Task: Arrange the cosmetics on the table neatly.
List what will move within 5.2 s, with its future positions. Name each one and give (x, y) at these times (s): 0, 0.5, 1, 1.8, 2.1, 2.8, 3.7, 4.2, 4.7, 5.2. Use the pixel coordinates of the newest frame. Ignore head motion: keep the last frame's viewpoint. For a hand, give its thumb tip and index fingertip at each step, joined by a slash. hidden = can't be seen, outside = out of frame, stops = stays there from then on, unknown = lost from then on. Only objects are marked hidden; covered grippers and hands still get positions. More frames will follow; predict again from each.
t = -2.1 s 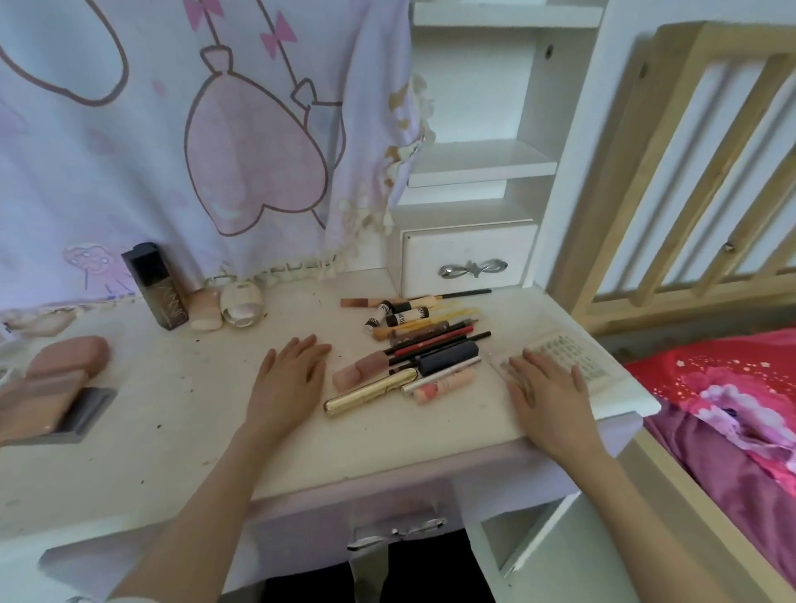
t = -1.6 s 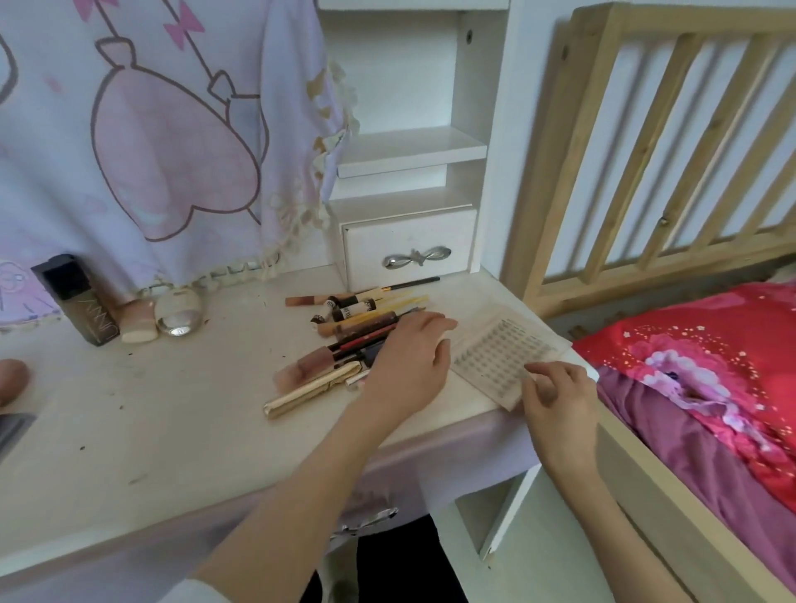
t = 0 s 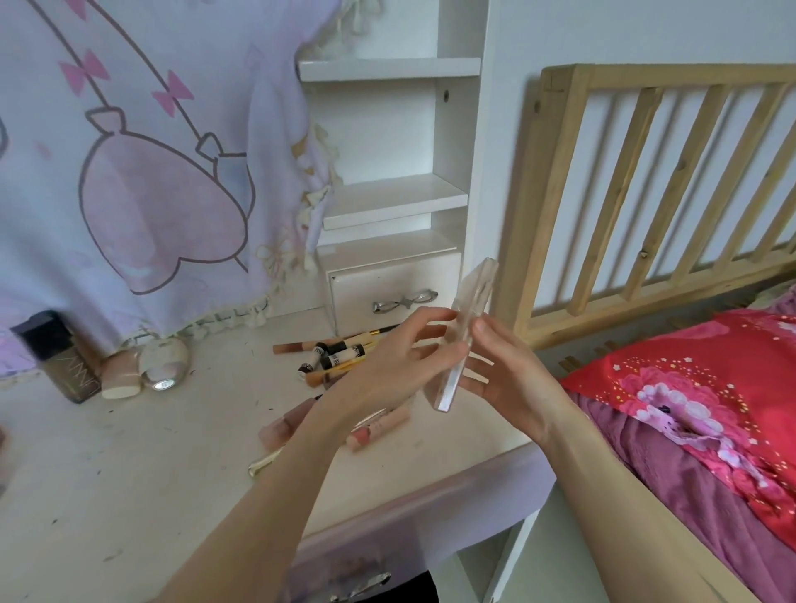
clear false eyelash case: (461, 336) (418, 353) (428, 350) (470, 338) (472, 339) (470, 340) (464, 345) stops
left hand: (468, 342)/(465, 317) (423, 362)/(434, 313) (411, 350)/(433, 315) (448, 274)/(457, 273) (448, 269)/(456, 270) (438, 277)/(446, 257) (427, 302)/(431, 268) (214, 380)/(221, 342) (104, 437)/(121, 402) (119, 433)/(121, 408)
right hand: (466, 324)/(447, 311) (412, 345)/(419, 309) (428, 343)/(421, 316) (500, 352)/(493, 344) (500, 359)/(509, 350) (484, 368)/(491, 351) (455, 349)/(466, 314) (261, 356)/(268, 311) (152, 380)/(161, 339) (158, 382)/(160, 355)

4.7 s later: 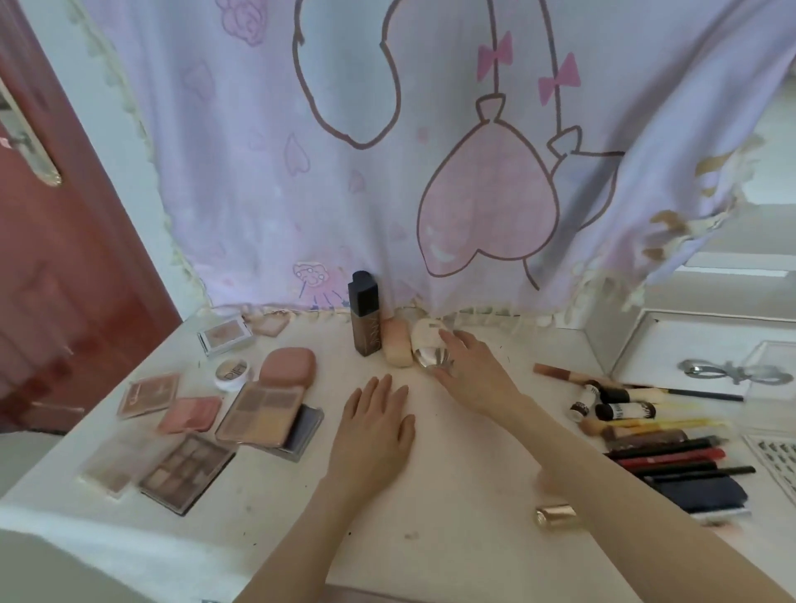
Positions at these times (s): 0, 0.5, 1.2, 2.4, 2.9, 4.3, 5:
cream white oval bottle: (428, 334) (428, 343) (502, 342) (504, 371) (501, 374) (514, 360) (501, 321)
shiny silver cap: (432, 357) (438, 360) (514, 307) (469, 341) (461, 345) (446, 333) (467, 335)
left hand: (408, 415)/(403, 375) (408, 409)/(401, 380) (496, 345)/(485, 343) (476, 331)/(488, 328) (467, 337)/(482, 329) (449, 326)/(445, 325) (470, 344)/(463, 337)
right hand: (433, 365)/(441, 326) (430, 365)/(431, 338) (510, 340)/(494, 337) (499, 332)/(473, 361) (496, 339)/(477, 367) (506, 349)/(511, 350) (498, 328)/(509, 319)

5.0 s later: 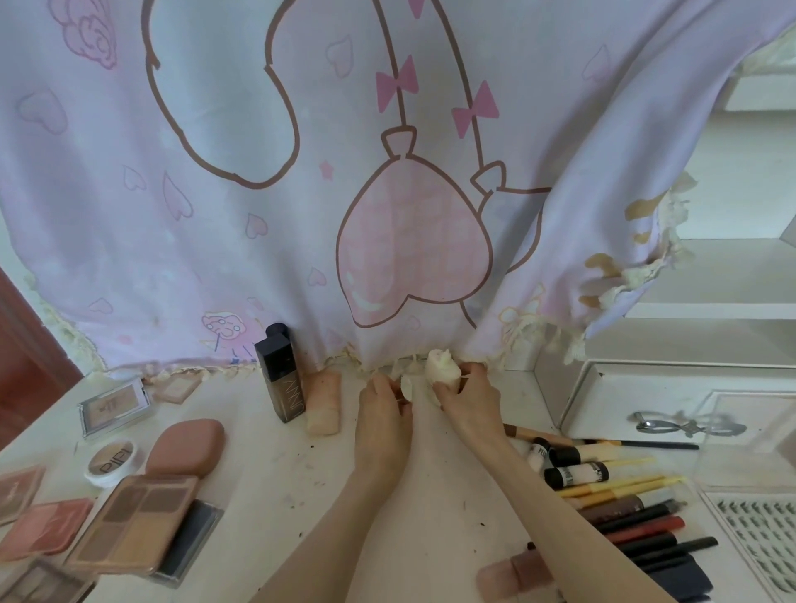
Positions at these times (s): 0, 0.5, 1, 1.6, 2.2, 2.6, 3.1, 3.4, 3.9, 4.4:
cream white oval bottle: (443, 370) (433, 365) (439, 360) (447, 361) (471, 361) (471, 369) stops
shiny silver cap: (405, 388) (409, 386) (409, 372) (412, 373) (433, 372) stops
peach cosmetic tube: (322, 399) (322, 399) (322, 399) (322, 399) (322, 399) (322, 399) (322, 399) (321, 407) (359, 434) (382, 449)
small cream tube cap: (323, 426) (323, 426) (323, 426) (323, 426) (323, 426) (323, 426) (324, 436) (324, 443) (324, 455) (319, 469)
left hand: (409, 399)/(400, 392) (418, 389)/(409, 382) (382, 385)/(395, 360) (392, 385)/(397, 356) (411, 389)/(419, 351) (410, 406)/(412, 372) (331, 453)/(330, 413) (336, 454)/(326, 442) (328, 467)/(324, 449) (330, 460)/(326, 443)
right hand: (438, 381)/(452, 367) (431, 377)/(445, 359) (443, 370)/(450, 358) (459, 366)/(463, 359) (487, 366)/(488, 351) (476, 381)/(487, 366) (367, 450)/(374, 411) (381, 447)/(373, 413) (367, 423)/(360, 452) (361, 434)/(357, 450)

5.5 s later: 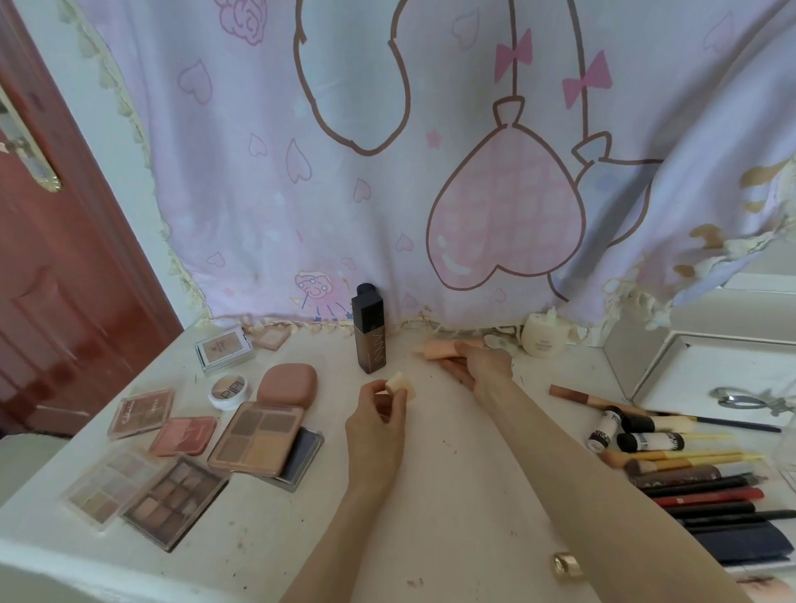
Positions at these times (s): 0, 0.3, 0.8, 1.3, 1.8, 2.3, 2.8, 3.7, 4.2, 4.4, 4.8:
cream white oval bottle: (544, 334) (544, 334) (544, 334) (544, 334) (544, 334) (577, 339) (602, 335) (600, 345) stops
shiny silver cap: (500, 339) (500, 339) (500, 339) (500, 339) (500, 339) (500, 339) (500, 339) (555, 345) (569, 354) stops
peach cosmetic tube: (448, 348) (441, 345) (458, 341) (482, 348) (496, 346) (495, 348) (495, 348) (495, 348) (481, 345) (486, 347) (511, 351)
small cream tube cap: (398, 384) (424, 381) (432, 355) (453, 360) (456, 360) (458, 366) (457, 362) (459, 361) (458, 358) (457, 355) (471, 347)
left hand: (400, 386)/(393, 380) (424, 367)/(415, 372) (436, 352)/(418, 348) (454, 363)/(440, 351) (456, 362)/(444, 350) (454, 366)/(445, 352) (454, 366)/(444, 354) (450, 365)/(444, 352) (450, 362)/(444, 350) (446, 359)/(443, 350) (459, 353)/(456, 341)
right hand: (449, 344)/(456, 353) (464, 345)/(462, 354) (478, 354)/(479, 349) (507, 360)/(507, 354) (515, 357)/(512, 351) (569, 346)/(592, 349) (589, 345)/(604, 362) (539, 360)/(545, 345) (482, 363)/(486, 336) (489, 370)/(492, 338) (508, 368)/(511, 344)

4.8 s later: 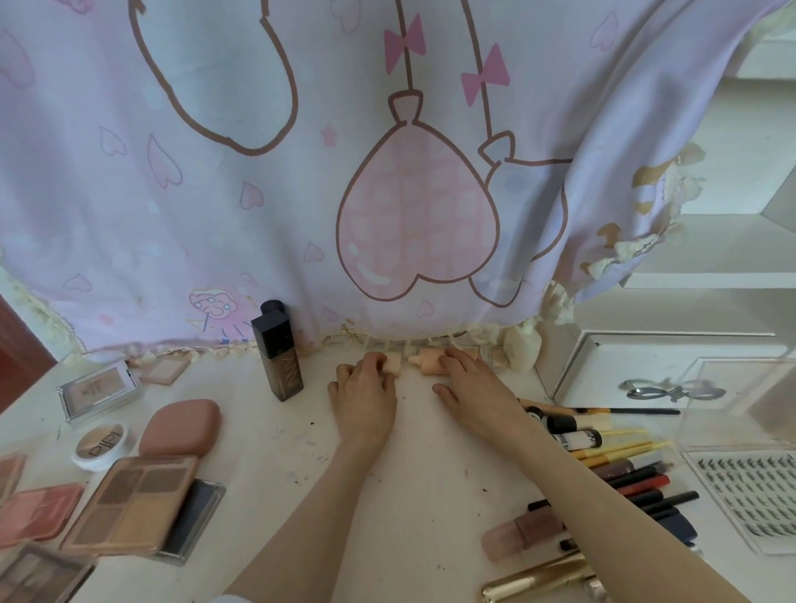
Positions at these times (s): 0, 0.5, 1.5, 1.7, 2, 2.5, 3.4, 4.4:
square brown foundation bottle: (284, 372) (284, 366) (348, 426) (362, 453) (383, 448) (396, 392) (378, 341) (386, 340)
square black cap: (272, 334) (277, 334) (299, 372) (309, 398) (257, 346) (299, 400) (341, 360) (362, 362)
left hand: (384, 368)/(380, 354) (327, 378)/(321, 363) (310, 337)/(326, 344) (293, 332)/(305, 367) (234, 295)/(258, 334) (308, 391)/(301, 383) (341, 348)/(325, 354) (338, 377)/(334, 354)
right hand: (435, 379)/(437, 353) (384, 388)/(379, 366) (295, 439)/(317, 442) (297, 475)/(330, 478) (329, 464)/(353, 461) (363, 371)/(383, 390) (357, 347)/(371, 322) (388, 349)/(392, 336)

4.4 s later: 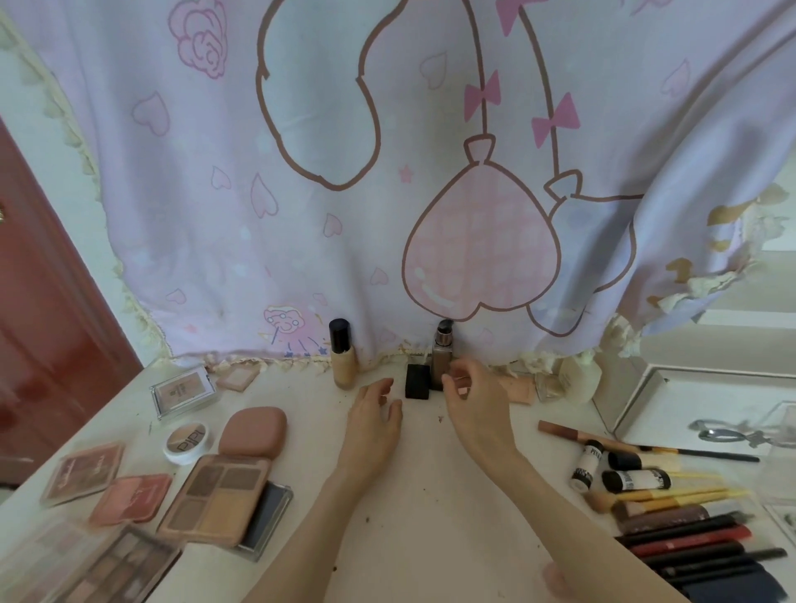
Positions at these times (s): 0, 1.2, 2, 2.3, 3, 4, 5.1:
round beige foundation bottle: (345, 367) (375, 409) (411, 454) (422, 488) (399, 438) (411, 433) (414, 440)
round black cap with applicator wand: (340, 334) (356, 370) (374, 446) (385, 486) (362, 439) (364, 416) (340, 396)
left hand: (395, 396)/(391, 374) (359, 359)/(367, 347) (397, 397)/(366, 435) (396, 438)/(393, 448) (353, 440)/(376, 426) (370, 386)/(372, 402) (335, 359)/(343, 386)
right hand: (445, 372)/(448, 360) (345, 438)/(362, 395) (388, 506)/(398, 488) (399, 571)/(408, 549) (377, 480)/(379, 447) (394, 462)/(403, 432) (399, 470)/(401, 438)

